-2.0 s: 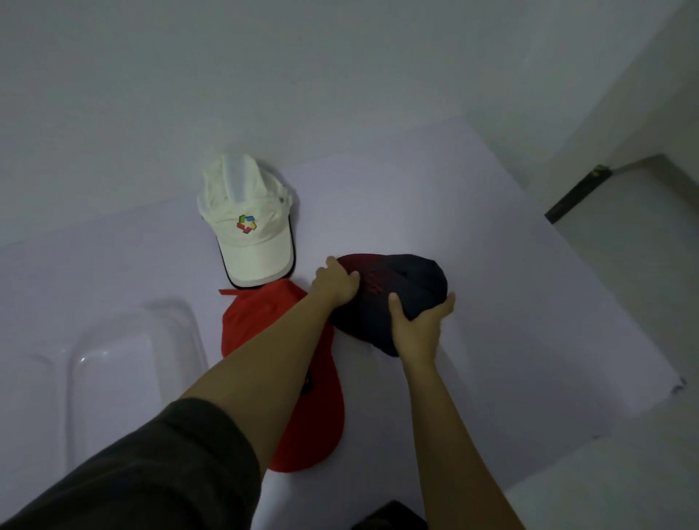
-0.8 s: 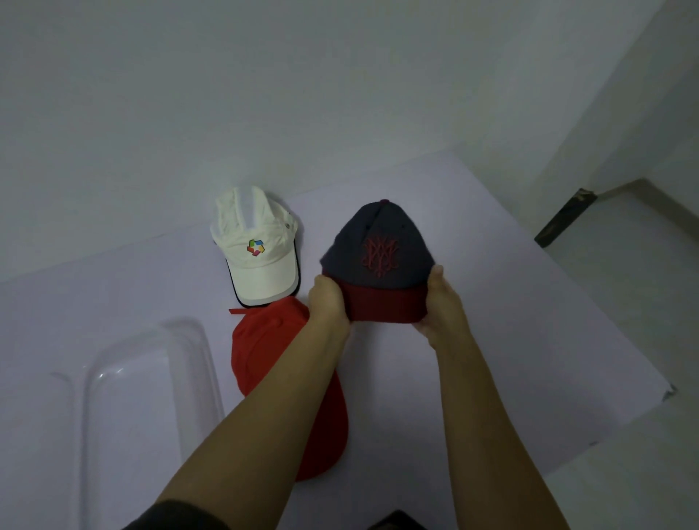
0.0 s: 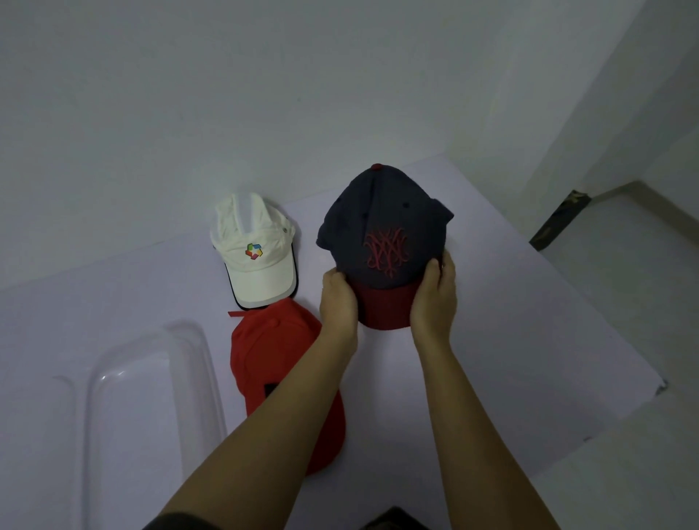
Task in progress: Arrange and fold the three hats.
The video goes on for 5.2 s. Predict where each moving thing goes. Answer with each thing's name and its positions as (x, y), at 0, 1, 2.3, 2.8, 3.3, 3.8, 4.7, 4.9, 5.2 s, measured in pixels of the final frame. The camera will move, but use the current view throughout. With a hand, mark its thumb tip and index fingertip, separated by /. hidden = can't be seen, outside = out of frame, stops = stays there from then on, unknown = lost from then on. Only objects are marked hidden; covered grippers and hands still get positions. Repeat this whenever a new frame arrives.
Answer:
navy cap with dark red brim: (384, 245) (386, 292) (395, 345) (396, 343) (393, 344) (393, 340) (391, 339) stops
left hand: (341, 275)/(352, 274) (366, 289)/(350, 285) (403, 399)/(380, 373) (402, 400)/(377, 375) (398, 419)/(386, 380) (369, 393)/(368, 380) (371, 389)/(356, 356) (353, 375)/(348, 338) (299, 373)/(258, 314)
right hand: (435, 262)/(439, 245) (372, 359)/(387, 304) (410, 408)/(423, 356) (413, 404)/(427, 352) (413, 418)/(423, 367) (419, 409)/(435, 356) (414, 404)/(438, 345) (422, 368)/(440, 317) (313, 384)/(315, 326)

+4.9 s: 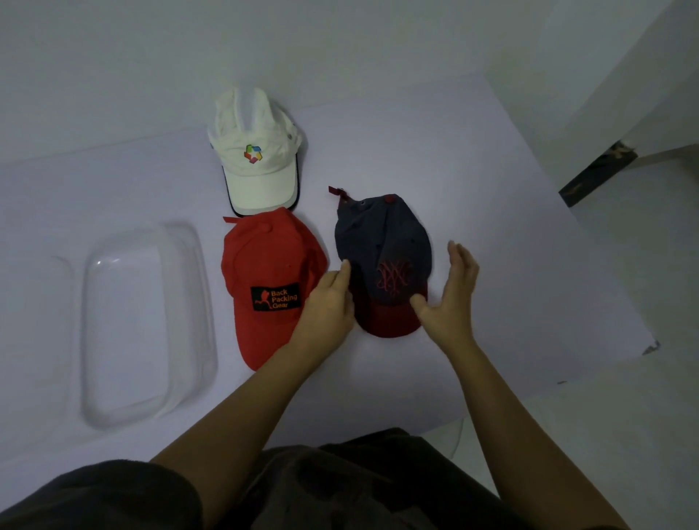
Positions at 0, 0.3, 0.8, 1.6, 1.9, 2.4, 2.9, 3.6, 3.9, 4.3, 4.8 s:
red cap with black patch: (272, 287) (272, 287) (269, 302) (256, 314) (271, 309) (276, 309) (273, 316) (275, 310) (275, 310) (272, 307) (275, 312)
left hand: (339, 289)/(339, 253) (284, 278)/(248, 215) (271, 293)/(259, 227) (250, 269)/(253, 257) (236, 252)/(237, 266) (236, 258)/(251, 266) (235, 258)/(235, 280) (242, 250)/(246, 253) (244, 255)/(255, 252) (240, 250)/(246, 238) (250, 249)/(252, 249)
right hand: (410, 292)/(439, 244) (297, 290)/(306, 235) (281, 301)/(297, 237) (272, 305)/(278, 263) (277, 299)/(295, 260) (284, 292)/(300, 269) (275, 298)/(288, 272) (278, 294)/(291, 269) (276, 294)/(288, 263) (269, 264)/(284, 242) (278, 254)/(281, 251)

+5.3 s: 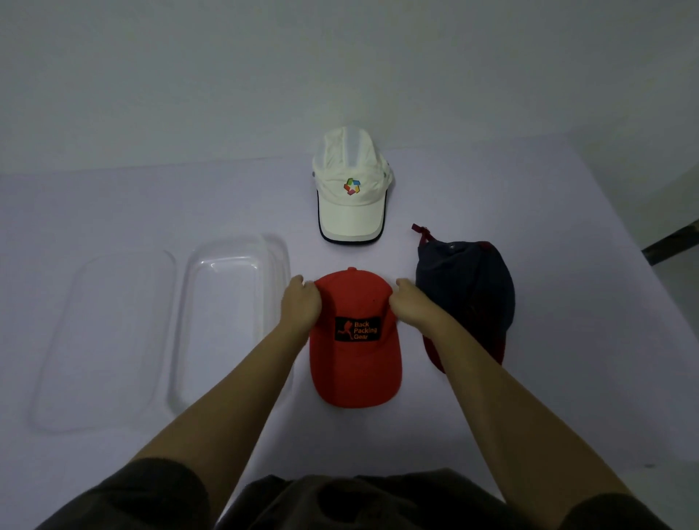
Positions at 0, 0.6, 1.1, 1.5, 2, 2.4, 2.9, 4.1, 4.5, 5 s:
navy cap with dark red brim: (467, 297) (467, 297) (481, 319) (486, 313) (462, 315) (462, 323) (470, 320) (470, 319) (465, 315) (460, 320)
left hand: (306, 282)/(298, 276) (424, 257)/(407, 228) (478, 305)/(467, 275) (473, 307)/(483, 286) (430, 282)/(440, 273) (422, 280)/(432, 273) (486, 264)/(469, 267) (423, 285)/(413, 282) (421, 280)/(424, 276) (427, 267)/(425, 269)
right hand: (394, 297)/(395, 282) (491, 275)/(499, 235) (495, 315)/(495, 286) (497, 316)/(496, 289) (504, 293)/(495, 282) (518, 294)/(513, 299) (517, 286)/(512, 296) (464, 244)/(462, 260) (493, 254)/(479, 254) (514, 288)/(510, 291)

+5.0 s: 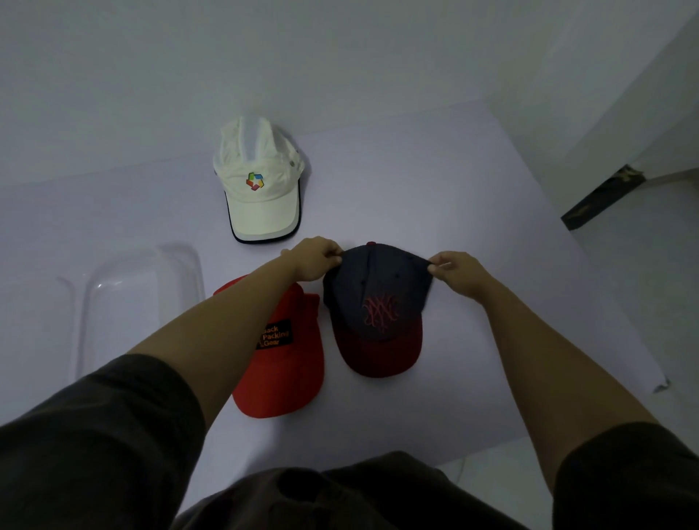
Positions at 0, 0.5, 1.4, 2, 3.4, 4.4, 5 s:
navy cap with dark red brim: (377, 308) (361, 318) stops
white cap with colorful logo: (259, 180) (259, 180) (257, 181) (258, 202) (248, 166) (261, 179) (258, 200)
left hand: (337, 258)/(339, 259) (301, 207)/(305, 199) (250, 207)/(224, 146) (241, 212)/(229, 198) (191, 137)/(237, 147) (212, 160)/(249, 171) (219, 210)/(213, 214)
right hand: (429, 267)/(427, 271) (402, 215)/(402, 200) (276, 207)/(286, 146) (277, 212)/(288, 192) (287, 140)/(266, 165) (287, 132)/(267, 159) (291, 194)/(293, 197)

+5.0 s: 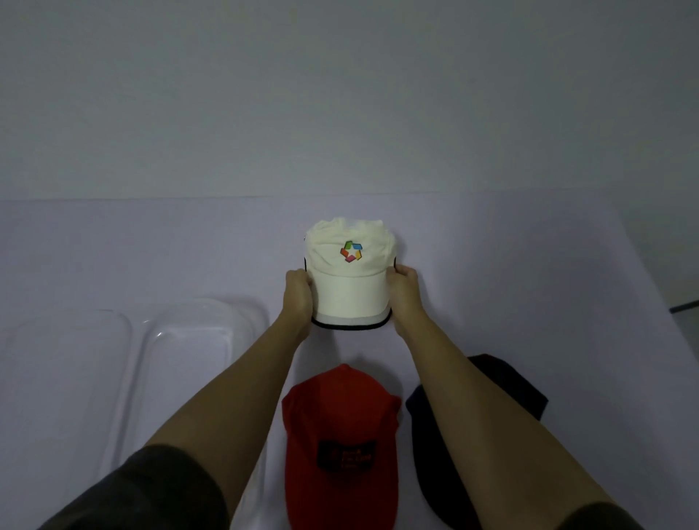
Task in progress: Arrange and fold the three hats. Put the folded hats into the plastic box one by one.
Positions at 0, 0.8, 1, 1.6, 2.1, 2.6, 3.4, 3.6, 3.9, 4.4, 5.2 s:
navy cap with dark red brim: (448, 443) (448, 443) (448, 443) (485, 447) (492, 449) (510, 446) (111, 463) (118, 473) (120, 487) (133, 487) (131, 485)
left hand: (308, 279)/(304, 286) (310, 293)/(306, 287) (309, 275)/(296, 260) (483, 400)/(440, 340) (481, 437)/(454, 398) (467, 391)/(467, 371) (2, 476)/(71, 408) (57, 454)/(84, 422) (74, 470)/(98, 447) (72, 438)/(113, 419) (86, 450)/(113, 420)
right hand: (386, 271)/(384, 270) (382, 287)/(383, 278) (398, 272)/(405, 257) (516, 430)/(535, 379) (539, 417)/(532, 402) (606, 381)/(545, 360) (203, 411)/(197, 376) (199, 436)/(181, 409) (192, 458)/(184, 417) (219, 438)/(216, 436) (210, 427)/(197, 401)

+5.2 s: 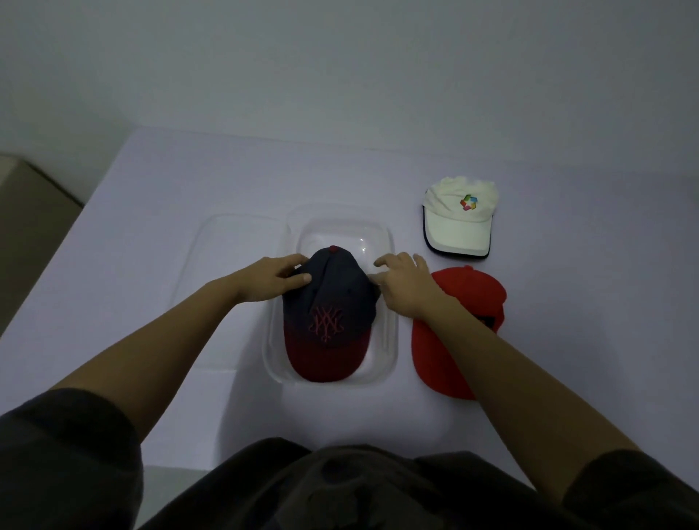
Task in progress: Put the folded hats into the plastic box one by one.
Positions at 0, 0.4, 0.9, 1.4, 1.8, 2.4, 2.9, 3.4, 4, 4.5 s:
navy cap with dark red brim: (329, 313) (334, 313) (337, 313) (333, 313) (330, 315) (326, 316) (327, 317) (328, 325) stops
red cap with black patch: (450, 344) (450, 344) (459, 333) (428, 191) (347, 209) (337, 204) (333, 242) (333, 251) (335, 253) (339, 257)
left hand: (312, 276)/(316, 269) (320, 272)/(325, 270) (324, 273)/(329, 248) (319, 276)/(328, 249) (311, 281)/(321, 253) (305, 286)/(319, 252) (306, 282)/(319, 248) (313, 276)/(311, 285) (311, 276)/(307, 281) (323, 291)/(331, 290)
right hand: (379, 287)/(365, 272) (485, 300)/(503, 275) (485, 312)/(479, 296) (459, 173)/(461, 155) (359, 201)/(367, 180) (351, 197)/(358, 178) (349, 237)/(348, 225) (351, 244)/(354, 232) (352, 261)/(348, 243) (357, 248)/(365, 237)

